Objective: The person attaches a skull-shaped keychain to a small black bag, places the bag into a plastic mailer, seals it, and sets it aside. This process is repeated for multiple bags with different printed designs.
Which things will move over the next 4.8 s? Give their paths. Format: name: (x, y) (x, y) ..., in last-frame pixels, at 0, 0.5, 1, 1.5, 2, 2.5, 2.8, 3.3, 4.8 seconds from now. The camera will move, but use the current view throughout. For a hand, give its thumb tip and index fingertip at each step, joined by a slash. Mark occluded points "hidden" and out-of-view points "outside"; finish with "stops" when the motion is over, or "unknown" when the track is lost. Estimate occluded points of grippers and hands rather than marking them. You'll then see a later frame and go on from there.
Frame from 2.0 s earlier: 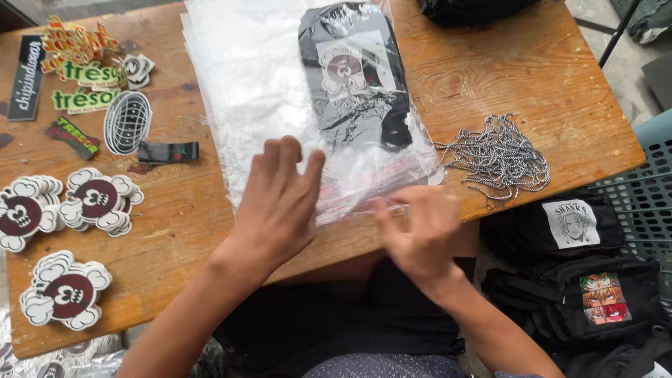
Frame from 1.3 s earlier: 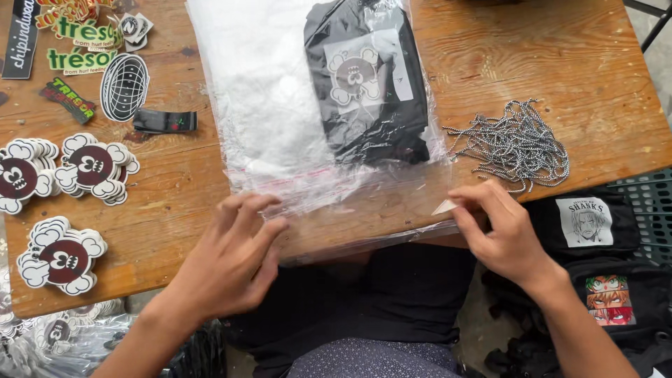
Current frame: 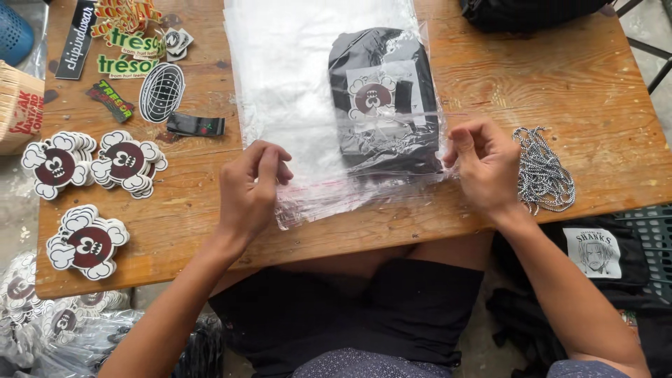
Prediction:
black pouch with white print: (383, 101) (383, 101) (383, 101) (383, 101) (383, 101) (444, 70) (337, 220) outside outside
clear plastic mailer: (341, 94) (335, 87) (336, 87) (335, 85) (337, 85) (467, 47) (351, 159) outside outside
left hand: (270, 149)/(291, 161) (264, 125)/(270, 136) (266, 133)/(263, 143) (330, 179)/(341, 124) (332, 167)/(348, 123) (275, 126)/(240, 73) (252, 216)/(241, 179) outside outside
right hand: (457, 126)/(451, 138) (444, 100)/(446, 125) (438, 105)/(443, 125) (431, 106)/(440, 125) (385, 171)/(373, 137) (518, 97)/(535, 54) (461, 201)/(429, 172) outside outside

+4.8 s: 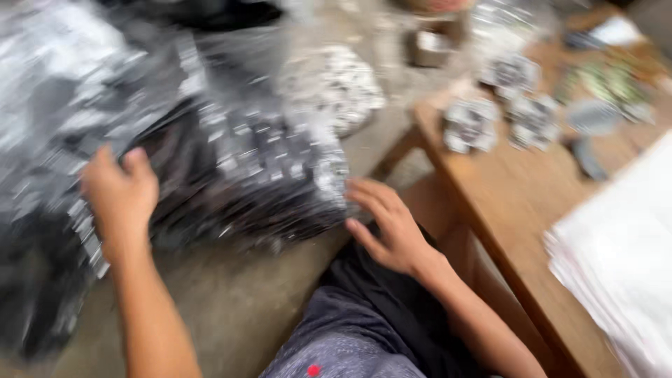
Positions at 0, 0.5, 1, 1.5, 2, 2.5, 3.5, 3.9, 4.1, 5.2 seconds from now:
left hand: (131, 156)/(110, 146) (622, 278)/(636, 285) outside outside outside outside outside outside outside outside
right hand: (349, 223)/(344, 196) outside outside outside outside outside outside outside outside outside

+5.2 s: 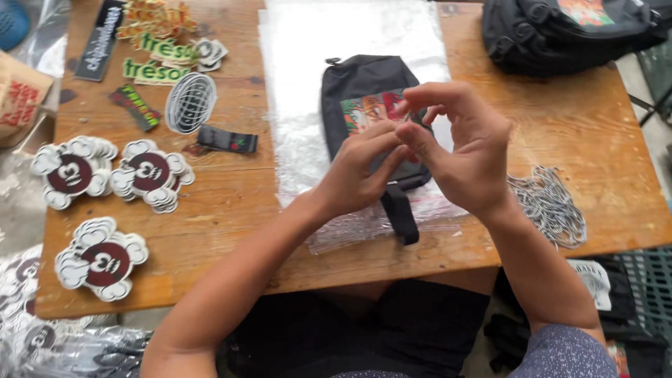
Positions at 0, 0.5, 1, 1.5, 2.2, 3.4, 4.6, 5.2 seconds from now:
skull-shaped keychain tag: (148, 171) (148, 171) (148, 171) (130, 174) (387, 106) (378, 133) (389, 127) (395, 122)
black-and-white keychain cord: (402, 121) hidden hidden hidden (412, 94) (394, 119) (402, 125) (426, 106)
left hand: (408, 147)/(414, 156) (398, 156)/(396, 153) (410, 174)/(409, 158) (408, 172)/(404, 158) (372, 123)/(379, 98) (384, 131)/(386, 128) (385, 127)/(389, 132) (385, 127)/(383, 128)
right hand: (401, 125)/(410, 95) outside/(385, 0) (130, 213)/(145, 133) (132, 173)/(151, 156) (407, 98)/(411, 106) (398, 120)/(400, 116) (399, 124)/(392, 119) (453, 74)/(457, 79)

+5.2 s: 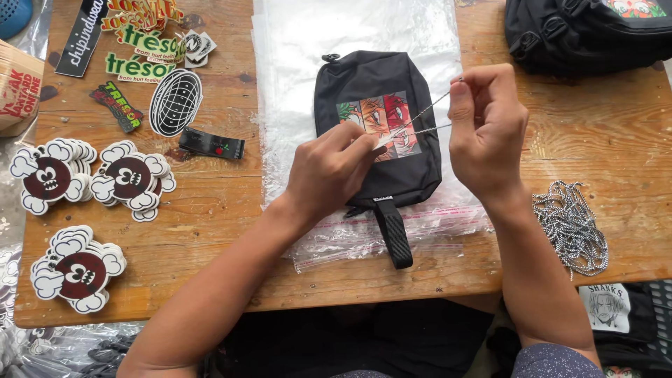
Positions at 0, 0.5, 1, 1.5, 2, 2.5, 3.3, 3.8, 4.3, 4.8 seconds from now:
skull-shaped keychain tag: (382, 142) (397, 166) stops
black-and-white keychain cord: (425, 118) (407, 178) (397, 184) (396, 182) (395, 179) (388, 166) (390, 160) (389, 160) (389, 161) (387, 165)
left hand: (376, 140)/(374, 142) (383, 225)/(392, 184) (386, 191)/(385, 206) (395, 185)/(395, 192) (376, 165)/(377, 170) (378, 141)/(380, 144) (386, 147)/(383, 137) (386, 144)/(375, 137) (385, 143)/(373, 138) (381, 142)/(385, 134)
right hand: (457, 82)/(462, 88) (411, 191)/(411, 185) (402, 195)/(417, 193) (396, 190)/(413, 192) (435, 169)/(412, 166) (406, 160)/(400, 149) (392, 135)/(392, 126) (388, 145)/(388, 132) (386, 148)/(381, 143) (394, 154)/(391, 156)

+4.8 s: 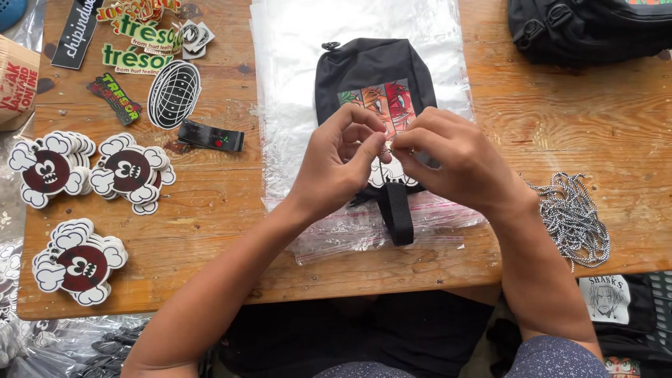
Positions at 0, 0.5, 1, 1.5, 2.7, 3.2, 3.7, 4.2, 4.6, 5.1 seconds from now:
skull-shaped keychain tag: (391, 166) (391, 166) (391, 166) (391, 166) (391, 166) (391, 166) (391, 166) (391, 166) (391, 166) (404, 163)
black-and-white keychain cord: (388, 158) (389, 159) (389, 163) (394, 160) (385, 157) (389, 158) (390, 161) (395, 158) (391, 157) (395, 170)
left hand: (383, 134)/(386, 126) (387, 144)/(395, 141) (376, 151)/(376, 156) (391, 143)/(392, 143) (383, 146)/(387, 148) (382, 145)/(392, 146) (385, 139)/(389, 141) (387, 145)/(390, 148) (385, 145)/(388, 146) (380, 153)/(384, 153)
right hand: (396, 146)/(393, 148) (396, 137)/(389, 140) (398, 145)/(400, 147) (400, 142)/(395, 146) (393, 143)/(390, 151) (394, 139)/(389, 139) (396, 139)/(391, 138) (412, 129)/(407, 134) (403, 139)/(403, 136) (413, 129)/(421, 122)

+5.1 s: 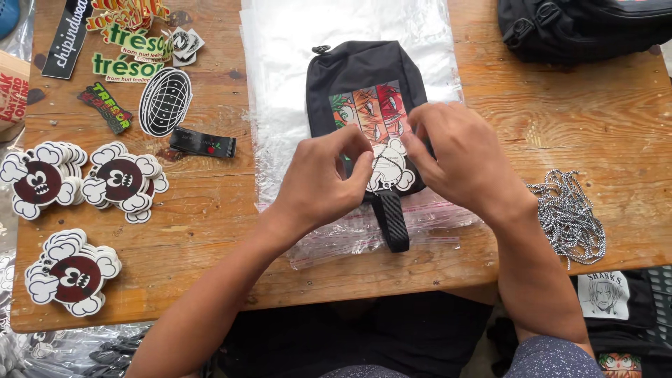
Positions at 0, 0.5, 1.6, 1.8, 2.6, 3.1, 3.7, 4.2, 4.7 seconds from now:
black pouch with colorful anime eyes print: (369, 113) (369, 113) (408, 109) (432, 150) (504, 221) (482, 286) (436, 224) (404, 159) (387, 127)
skull-shaped keychain tag: (386, 166) (371, 139) (392, 161) (429, 206) (516, 260) (527, 344) (444, 272) (417, 178) (384, 129)
black-and-white keychain cord: (385, 171) (377, 176) (432, 209) (443, 257) (532, 297) outside (446, 296) (415, 207) hidden
clear plastic mailer: (360, 113) (360, 113) (360, 113) (360, 113) (363, 125) (379, 126) (372, 140) (370, 151) (367, 131)
left hand: (369, 155)/(374, 154) (363, 155)/(367, 153) (384, 143)/(387, 129) (436, 195)/(424, 181) (371, 207)/(363, 204) (385, 177)/(377, 178) (398, 213)/(411, 210) (397, 256)/(418, 263) (308, 261)/(301, 214)
right hand: (403, 130)/(411, 123) (408, 123)/(408, 100) (466, 172)/(471, 120) (442, 197)/(453, 168) (526, 249)/(541, 230) (511, 316)/(521, 277) (453, 259)/(461, 229) (437, 176)/(410, 174) (429, 168)/(432, 162)

